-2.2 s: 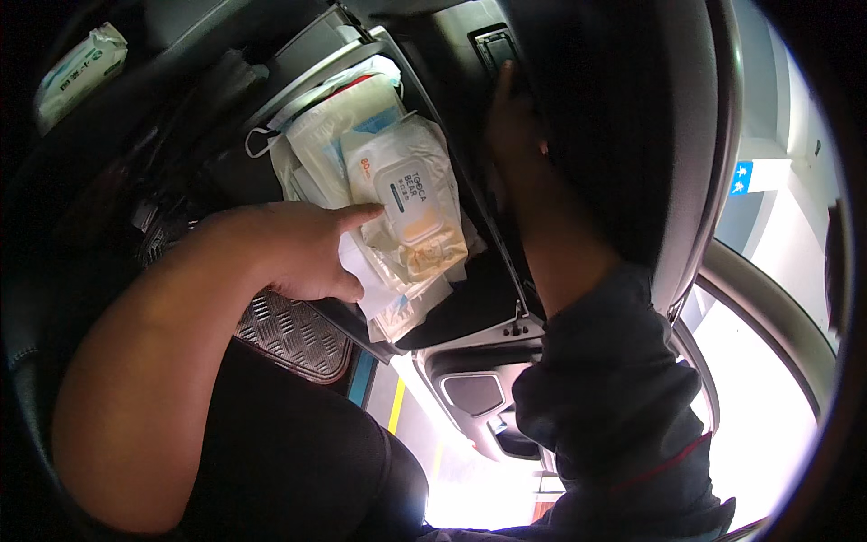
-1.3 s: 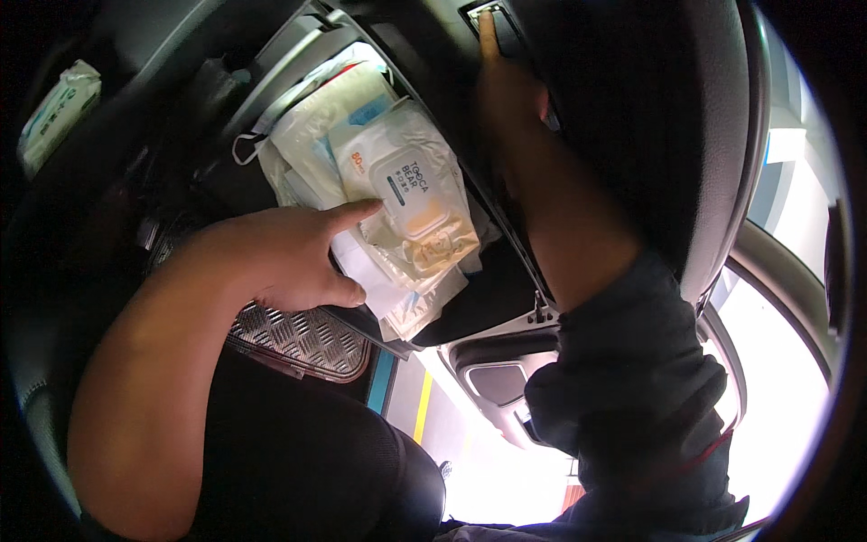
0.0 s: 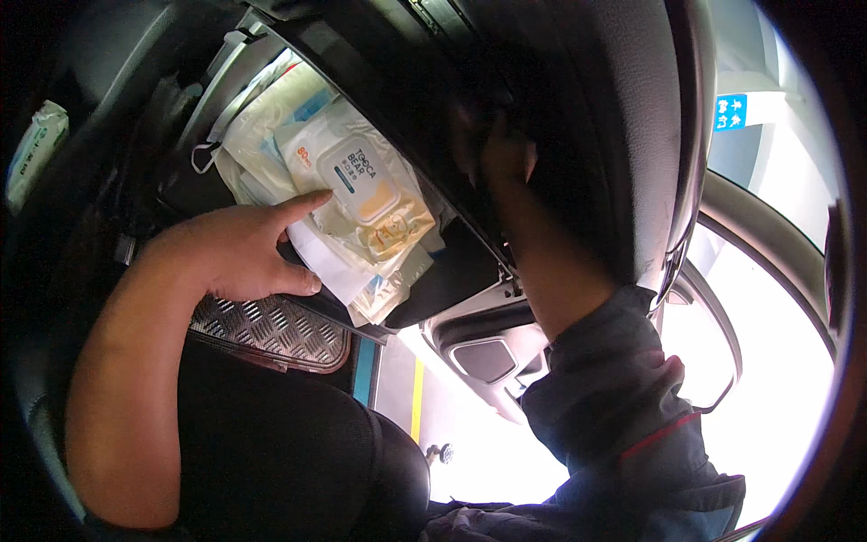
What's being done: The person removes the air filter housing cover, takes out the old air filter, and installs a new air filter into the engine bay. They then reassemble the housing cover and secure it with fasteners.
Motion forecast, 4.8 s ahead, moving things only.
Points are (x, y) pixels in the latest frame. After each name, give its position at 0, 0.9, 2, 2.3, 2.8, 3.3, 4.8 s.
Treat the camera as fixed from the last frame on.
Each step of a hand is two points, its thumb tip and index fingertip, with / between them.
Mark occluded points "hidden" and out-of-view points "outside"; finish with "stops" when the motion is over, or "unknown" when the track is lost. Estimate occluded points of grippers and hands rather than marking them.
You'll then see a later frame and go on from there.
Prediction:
black glove box: (322, 217) (315, 226) (333, 235) (353, 220) (362, 241) (399, 292) (403, 297)
left hand: (307, 293)/(309, 193) (301, 287)/(316, 189) (454, 366)/(506, 291) (442, 348)/(458, 325) (378, 381)/(363, 341) (345, 367)/(318, 268) (296, 463)/(266, 433)
right hand: (485, 119)/(498, 105) (490, 230)/(491, 232) (495, 299)/(477, 313) (523, 307)/(488, 304) (478, 257)/(449, 249) (458, 257)/(435, 254) (435, 258)/(417, 238)

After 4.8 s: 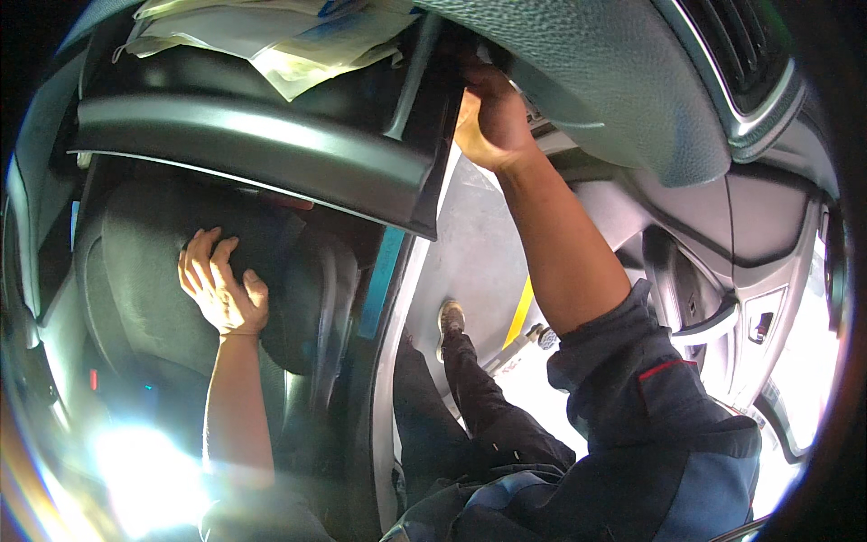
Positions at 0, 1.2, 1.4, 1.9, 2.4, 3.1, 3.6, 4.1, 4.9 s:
black glove box: (264, 102) (264, 102) (264, 102) (264, 102) (264, 102) (264, 102) (245, 86) hidden hidden
blue LED work light: (146, 481) (146, 481) (146, 481) (146, 481) (146, 481) (146, 481) (146, 481) (146, 481) (396, 470)
left hand: (249, 269)/(228, 238) (252, 266)/(232, 236) (250, 267)/(231, 238) (248, 268)/(230, 238) (250, 269)/(230, 240) (251, 268)/(230, 240) (261, 264)/(239, 234) (251, 277)/(216, 249) (355, 457)/(345, 422)
right hand: (474, 76)/(449, 56) (464, 60)/(448, 39) (479, 71)/(465, 53) (472, 64)/(456, 44) (461, 77)/(466, 61) (462, 65)/(436, 55) (351, 178)/(344, 169) (475, 359)/(484, 348) (525, 442)/(520, 430)

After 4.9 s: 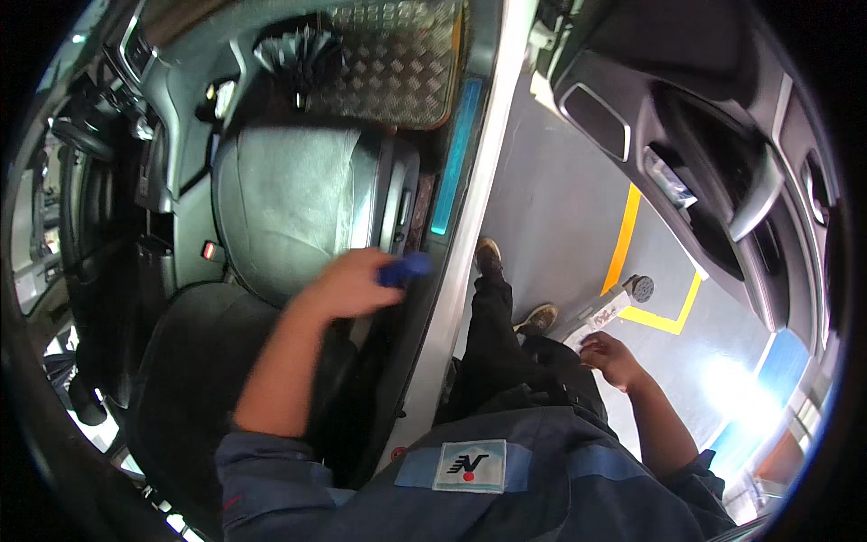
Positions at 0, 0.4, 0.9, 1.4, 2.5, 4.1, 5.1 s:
blue LED work light: (398, 271) (765, 456) (670, 445) (703, 421) (763, 368) hidden hidden
white car door: (732, 169) (732, 169) (732, 169) (801, 173) (777, 463) hidden hidden
left hand: (390, 298)/(391, 272) (669, 470)/(705, 452) (762, 356)/(767, 354) (810, 359)/(818, 348) (733, 428)/(743, 410) (664, 4)/(658, 8) unknown
right hand: (581, 354)/(581, 347) (718, 390)/(704, 377) (646, 427)/(642, 429) (675, 412)/(674, 415) (736, 353)/(739, 341) (766, 56)/(763, 53) unknown

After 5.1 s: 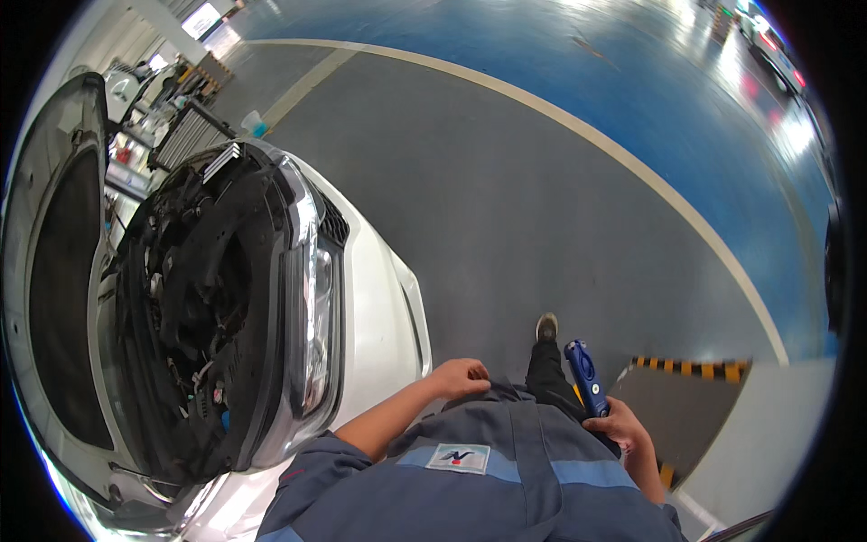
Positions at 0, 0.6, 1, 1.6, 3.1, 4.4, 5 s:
blue LED work light: (591, 390) (547, 178) (469, 108) (344, 72) (230, 108) (212, 131) (103, 184)
left hand: (486, 385)/(483, 375) (477, 189)/(485, 196) (417, 116)/(419, 125) (324, 87)/(330, 96) (214, 146)/(217, 150) (220, 127)/(226, 133) (99, 179)/(103, 188)
right hand: (585, 424)/(590, 406) (562, 194)/(568, 184) (478, 115)/(487, 108) (352, 71)/(354, 68) (230, 110)/(232, 110) (214, 122)/(209, 139) (190, 149)/(190, 153)

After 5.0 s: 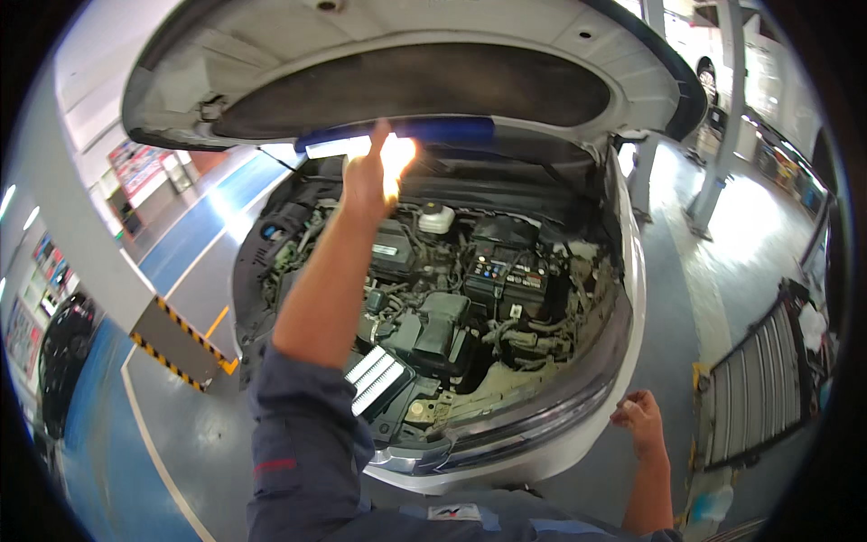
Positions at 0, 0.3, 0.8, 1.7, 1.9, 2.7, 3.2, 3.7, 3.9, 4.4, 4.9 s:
blue LED work light: (393, 137) (381, 58) hidden hidden hidden hidden hidden hidden hidden hidden hidden
white pleated air filter with black frame: (375, 379) (375, 379) (375, 379) (379, 384) (372, 399) (492, 390) (538, 367) (531, 370) (532, 369) (534, 386) (526, 391)
black air filter housing cover: (431, 328) (431, 328) (431, 328) (431, 328) (431, 328) (431, 328) (431, 329) (426, 319) (420, 310) (415, 298) (405, 284)
left hand: (381, 123)/(394, 137) (374, 47)/(390, 54) (390, 44)/(411, 50) (363, 423)/(339, 376) (342, 412)/(350, 392) (450, 440)/(461, 409) (448, 364)/(458, 379) (407, 357)/(425, 365) (381, 347)/(407, 351) (367, 335)/(393, 337) (348, 317)/(376, 321)
right hand: (627, 401)/(627, 397) (601, 497)/(604, 496) (550, 515)/(556, 516) (445, 473)/(443, 466) (417, 445)/(420, 429) (523, 416)/(498, 406) (568, 394)/(556, 382) (564, 395)/(554, 384) (565, 395)/(554, 383) (570, 396)/(563, 389) (579, 394)/(562, 387)

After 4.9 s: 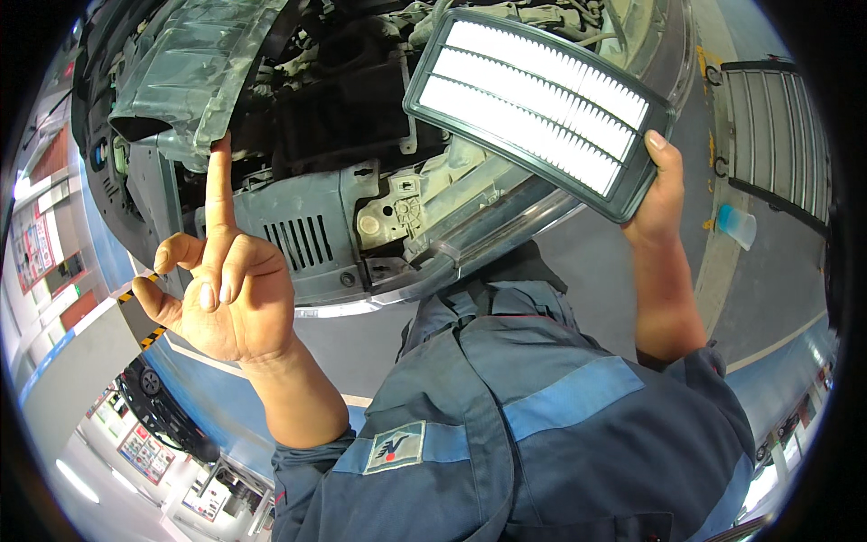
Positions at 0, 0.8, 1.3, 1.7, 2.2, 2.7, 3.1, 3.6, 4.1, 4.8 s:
white pleated air filter with black frame: (535, 111) (659, 110) (616, 84) (455, 51) (331, 110) (338, 107) (339, 112) (349, 123) (344, 112) (378, 91)
black air filter housing cover: (201, 70) (177, 119) (174, 105) (164, 105) (178, 81) (185, 81) (190, 82) (179, 110) (193, 96) (199, 98)
left hand: (131, 287)/(145, 275) (126, 284)/(137, 259) (131, 280)/(136, 239) (132, 277)/(135, 240) (128, 278)/(137, 238) (125, 279)/(134, 243) (131, 279)/(143, 236) (213, 242)/(245, 212) (157, 277)/(172, 248) (185, 265)/(213, 233)
right hand: (652, 133)/(609, 110) (720, 146)/(664, 110) (675, 29)/(632, 4) outside (374, 124)/(390, 103) (392, 114)/(406, 100) (397, 90)/(401, 60) (394, 87)/(410, 50) (387, 90)/(389, 83) (286, 158)/(264, 116)

